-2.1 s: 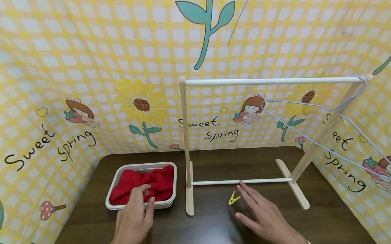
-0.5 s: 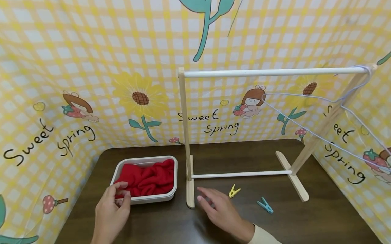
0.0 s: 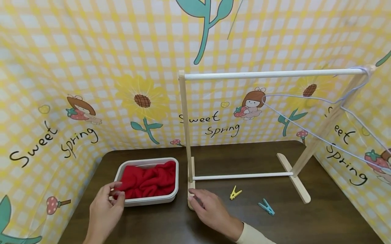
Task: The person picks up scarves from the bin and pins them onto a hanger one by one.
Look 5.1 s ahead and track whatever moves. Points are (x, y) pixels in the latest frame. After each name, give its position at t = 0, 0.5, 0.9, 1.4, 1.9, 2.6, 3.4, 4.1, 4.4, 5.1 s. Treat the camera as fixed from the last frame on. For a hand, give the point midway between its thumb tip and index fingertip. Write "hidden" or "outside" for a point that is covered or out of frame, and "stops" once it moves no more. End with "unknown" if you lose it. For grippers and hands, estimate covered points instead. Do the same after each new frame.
left hand: (117, 187) (116, 184) (115, 183) (114, 183) (113, 184) (113, 184) (114, 189) (116, 188) (115, 186) (116, 178)
right hand: (182, 193) (176, 190) (174, 186) (172, 183) (172, 179) (169, 172) (172, 170) (169, 173) stops

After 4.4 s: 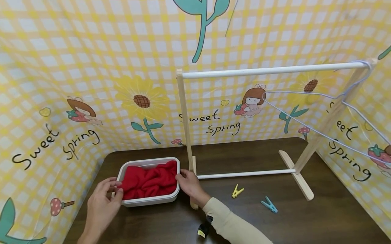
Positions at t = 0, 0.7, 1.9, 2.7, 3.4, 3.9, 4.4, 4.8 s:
left hand: (117, 186) (117, 178) (119, 174) (115, 169) (122, 177) (124, 182) (125, 176) (126, 180)

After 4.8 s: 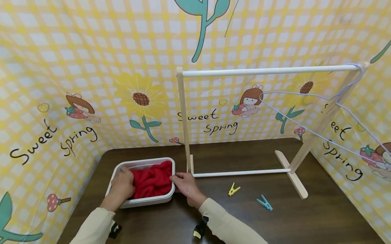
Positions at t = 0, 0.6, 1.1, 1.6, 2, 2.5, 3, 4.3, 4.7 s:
red scarf: (148, 180) (148, 181) (147, 182) (148, 181) (149, 181) (148, 182) (145, 183) (137, 181) (136, 181)
left hand: (123, 178) (129, 175) (127, 182) (129, 179) (131, 180) (130, 181) (121, 174) (114, 163) (114, 164)

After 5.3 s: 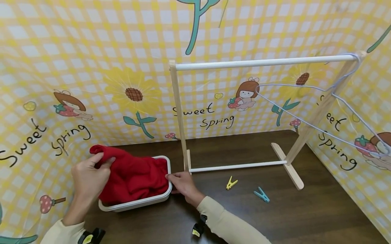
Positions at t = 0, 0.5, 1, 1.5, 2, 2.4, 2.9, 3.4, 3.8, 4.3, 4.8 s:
red scarf: (130, 176) (130, 174) (129, 173) (129, 171) (127, 170) (127, 167) (126, 165) (125, 163) (125, 162) (126, 161) (119, 158)
left hand: (106, 161) (105, 157) (105, 153) (102, 154) (101, 146) (100, 145) (98, 142) (97, 139) (94, 139) (93, 135) (79, 128)

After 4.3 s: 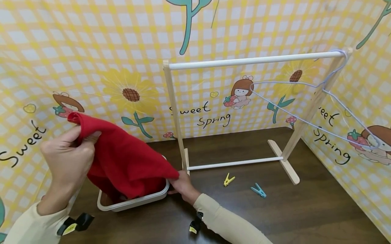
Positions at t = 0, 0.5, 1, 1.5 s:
red scarf: (123, 159) (116, 156) (109, 153) (104, 150)
left hand: (91, 133) (77, 127) (68, 122) (65, 112)

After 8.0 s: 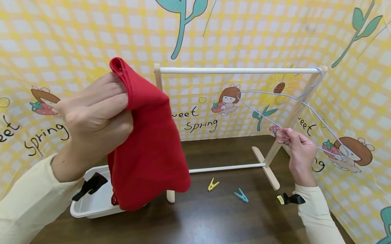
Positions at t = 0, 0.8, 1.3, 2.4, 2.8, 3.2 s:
red scarf: (148, 142) (151, 140) (151, 139) (160, 137) (161, 135) (166, 137)
left hand: (110, 112) (121, 106) (125, 104) (131, 99) (129, 98) (138, 97)
right hand: (277, 128) (310, 114) (316, 109) (302, 104) (299, 104) (298, 105)

